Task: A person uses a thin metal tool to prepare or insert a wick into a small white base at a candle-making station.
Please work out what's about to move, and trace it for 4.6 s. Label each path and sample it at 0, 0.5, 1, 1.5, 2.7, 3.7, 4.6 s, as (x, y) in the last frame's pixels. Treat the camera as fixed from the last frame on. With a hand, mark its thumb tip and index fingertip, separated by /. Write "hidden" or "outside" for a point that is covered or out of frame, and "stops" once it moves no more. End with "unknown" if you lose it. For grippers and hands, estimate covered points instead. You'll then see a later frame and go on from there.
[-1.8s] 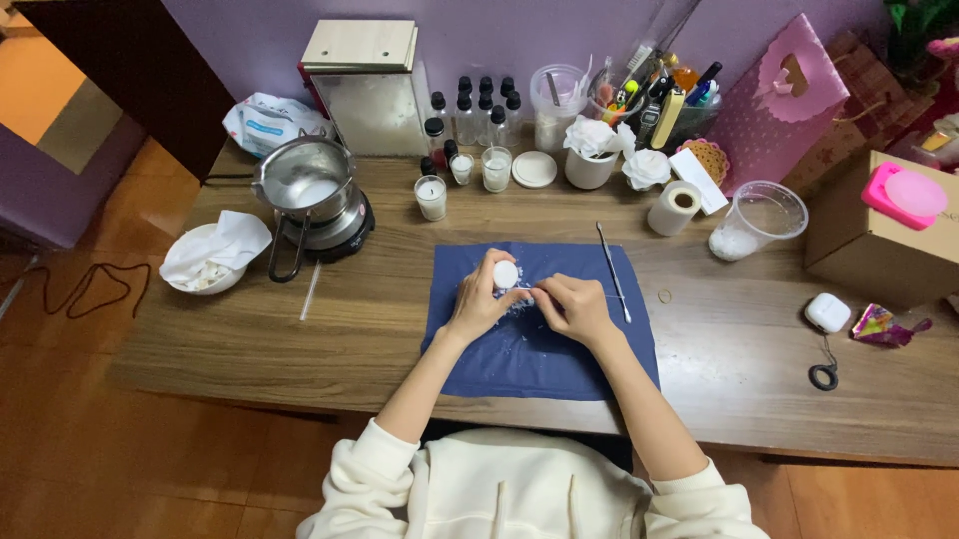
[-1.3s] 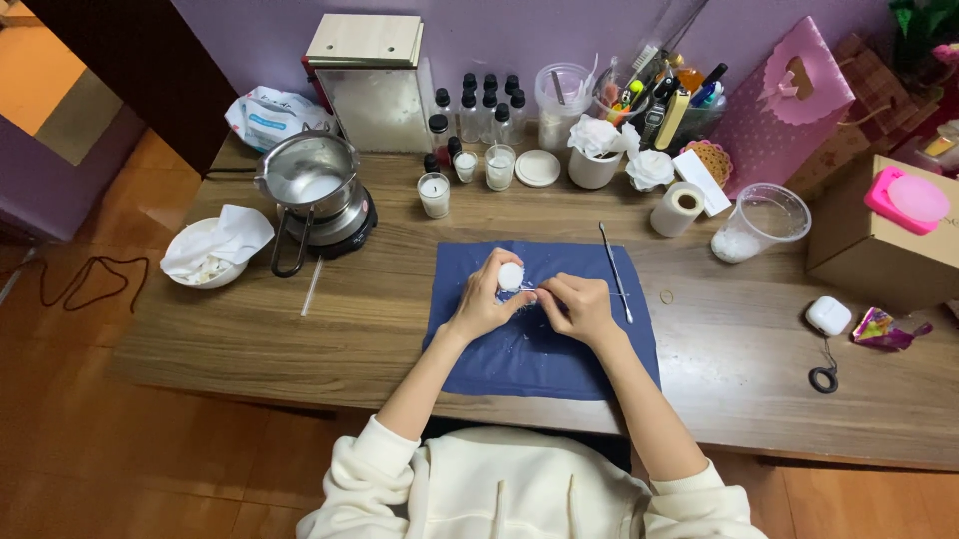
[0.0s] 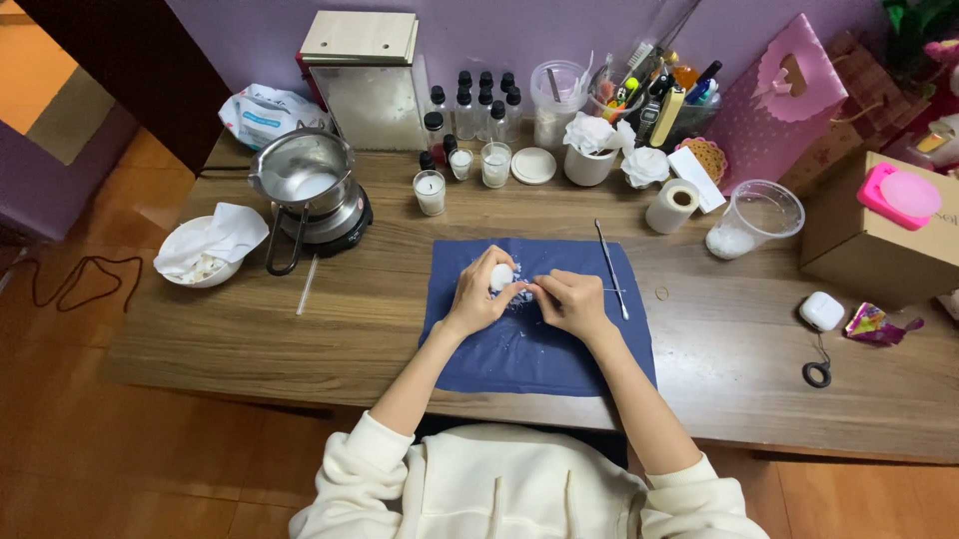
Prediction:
right hand: (532, 282)/(536, 287) (530, 284)/(536, 290) (532, 280)/(536, 285) (531, 287)/(537, 293) (526, 288)/(528, 303) (524, 284)/(523, 291) (529, 293)/(515, 288)

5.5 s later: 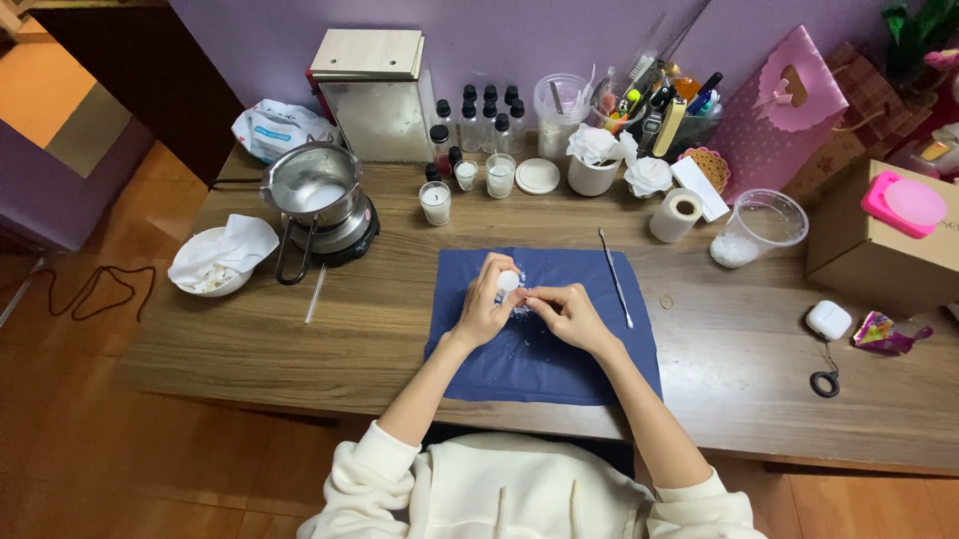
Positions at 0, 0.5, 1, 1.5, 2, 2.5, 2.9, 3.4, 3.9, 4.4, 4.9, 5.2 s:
thin metal carving tool: (526, 295) (526, 294) (530, 295) (530, 297) (529, 293) (540, 295) (529, 285) (540, 282) (531, 281) (530, 294) stops
left hand: (525, 288)/(516, 276) (525, 286)/(515, 276) (531, 288)/(518, 286) (531, 295)/(514, 300) (530, 293)/(515, 299) (520, 279)/(511, 281) (516, 292)/(508, 267) (527, 285)/(520, 264) (508, 273)/(514, 255) (530, 295)/(508, 275) stops
right hand: (529, 298)/(518, 299) (527, 296)/(518, 295) (534, 296)/(527, 294) (536, 299)/(530, 301) (536, 297)/(530, 301) (536, 298)/(546, 304) (538, 287)/(537, 288) (545, 282)/(546, 289) (539, 286)/(532, 281) (531, 296)/(538, 307) (531, 292)/(551, 316) (530, 292)/(546, 318)

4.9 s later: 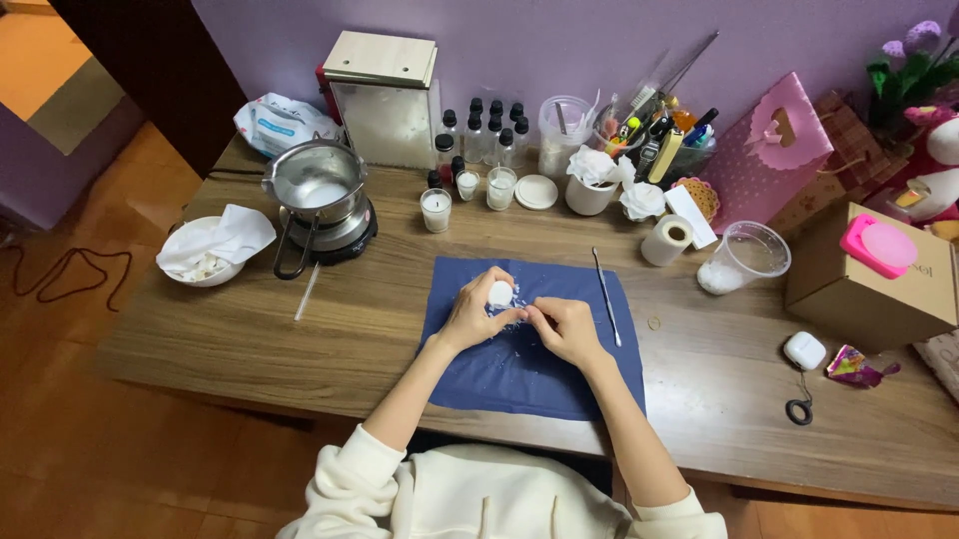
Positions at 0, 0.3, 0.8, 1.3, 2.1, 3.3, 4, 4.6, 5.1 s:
left hand: (529, 312)/(510, 287) (528, 311)/(508, 285) (525, 305)/(507, 287) (523, 301)/(504, 298) (522, 296)/(508, 290) (520, 298)/(503, 283) (518, 292)/(501, 282) (520, 298)/(503, 270) (519, 296)/(503, 285)
right hand: (527, 304)/(544, 328) (526, 303)/(540, 330) (527, 304)/(537, 327) (527, 303)/(539, 324) (526, 302)/(533, 322) (522, 305)/(526, 326) (521, 299)/(525, 320) (522, 304)/(534, 328) (520, 302)/(523, 322)

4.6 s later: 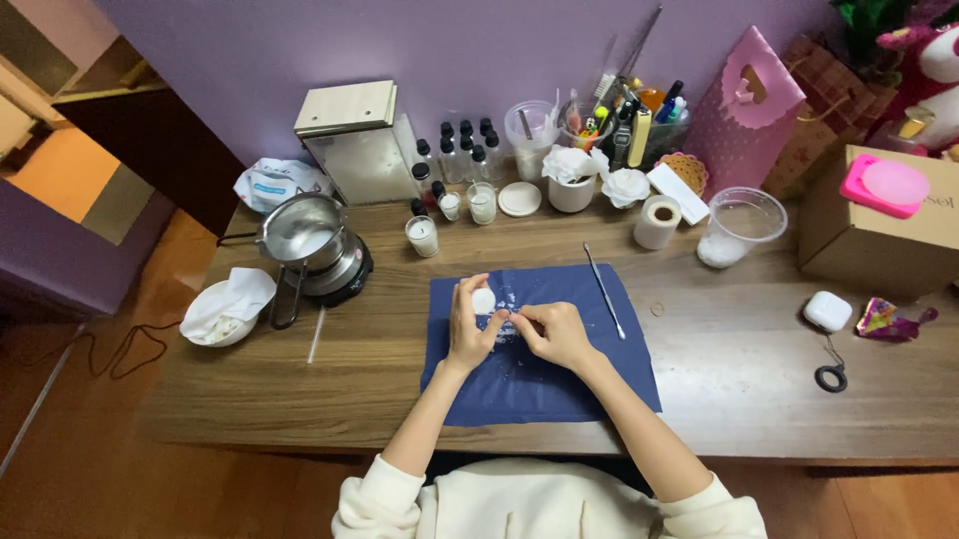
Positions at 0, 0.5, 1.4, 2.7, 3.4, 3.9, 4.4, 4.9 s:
small white molded candle: (482, 301) (481, 307) (458, 296) (474, 299) (489, 306) (490, 301) (487, 300) (478, 302)
thin metal carving tool: (511, 313) (508, 312) (533, 303) (536, 300) (520, 314) (520, 313) (516, 309) (507, 308)
left hand: (508, 307)/(487, 283) (504, 306)/(490, 298) (483, 296)/(469, 280) (499, 297)/(485, 293) (520, 314)/(499, 302) (519, 314)/(501, 292) (510, 305)/(492, 294) (504, 300)/(485, 295)
right hand: (512, 314)/(529, 335) (510, 312)/(518, 330) (527, 302)/(539, 309) (536, 303)/(552, 308) (522, 311)/(532, 322) (522, 311)/(530, 326) (517, 309)/(530, 325) (509, 310)/(518, 322)

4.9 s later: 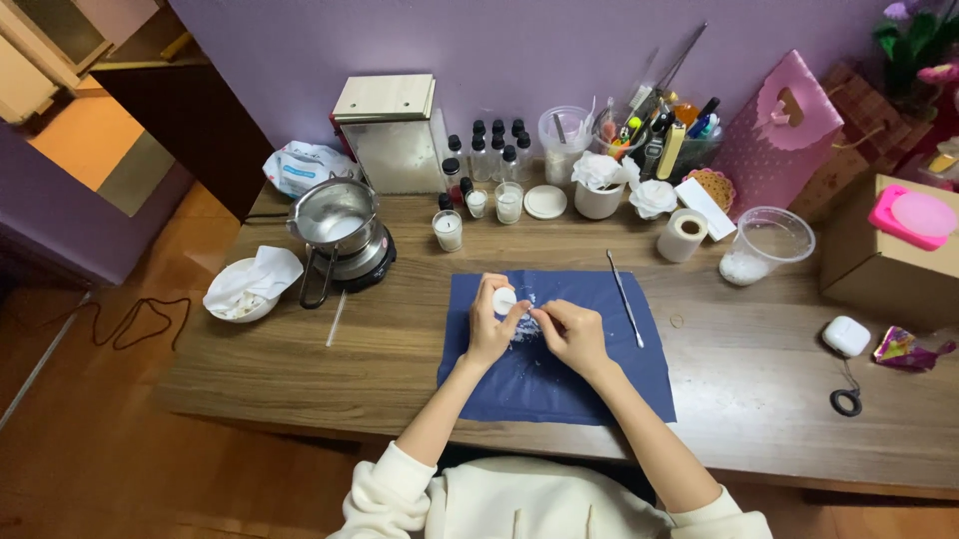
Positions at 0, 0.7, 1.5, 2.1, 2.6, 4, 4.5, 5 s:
small white molded candle: (503, 301) (507, 301) (514, 319) (508, 313) (519, 293) (519, 286) (514, 286) (512, 291)
thin metal carving tool: (532, 308) (534, 311) (548, 307) (566, 301) (559, 303) (555, 301) (553, 294) (547, 295)
left hand: (529, 301)/(510, 294) (532, 304)/(512, 296) (545, 312)/(533, 310) (530, 297)/(532, 306) (512, 291)/(520, 279) (528, 297)/(532, 277) (518, 295)/(521, 281) (505, 287)/(520, 278)
right hand: (534, 310)/(541, 324) (537, 311)/(547, 322) (550, 306)/(562, 316) (566, 301)/(582, 310) (557, 302)/(571, 312) (556, 300)/(565, 309) (559, 295)/(560, 299) (567, 303)/(538, 287)

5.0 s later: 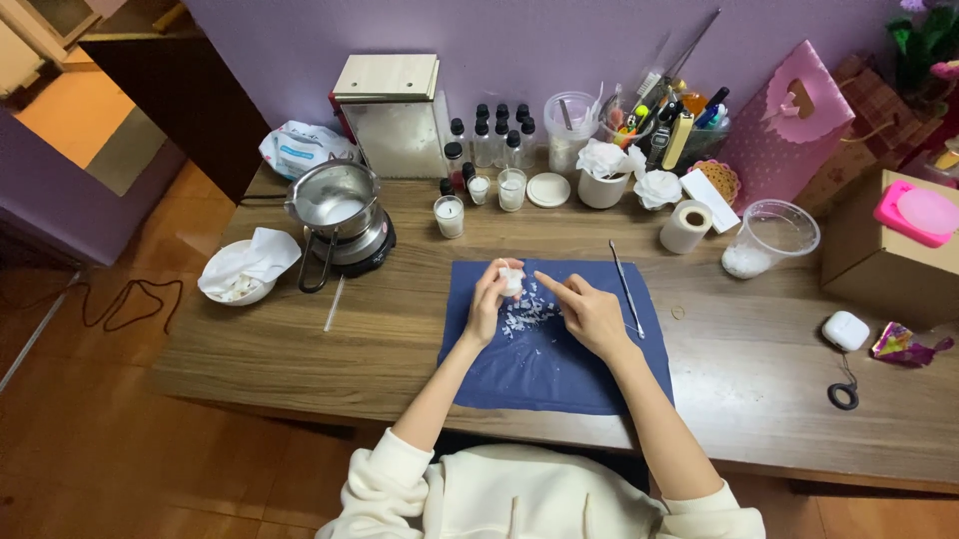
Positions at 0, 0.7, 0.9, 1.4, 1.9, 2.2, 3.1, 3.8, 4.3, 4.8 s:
thin metal carving tool: (547, 284) (553, 284) (554, 285) (547, 291) (614, 321) (617, 327) (532, 302) (540, 305) (539, 301) (543, 294)
left hand: (505, 276)/(519, 266) (511, 275)/(512, 253) (511, 274)/(513, 249) (520, 278)/(520, 259) (495, 268)/(512, 254) (499, 267)/(514, 270) (531, 291)/(517, 275) (535, 299)/(524, 274) (532, 293)/(520, 280) (519, 279)/(514, 271)
right hand: (567, 293)/(538, 276) (557, 289)/(552, 285) (557, 288)/(554, 286) (551, 294)/(547, 291) (540, 298)/(531, 290) (540, 296)/(536, 292) (536, 306)/(529, 302) (540, 307)/(535, 305) (543, 303)/(536, 301) (548, 292)/(547, 294)

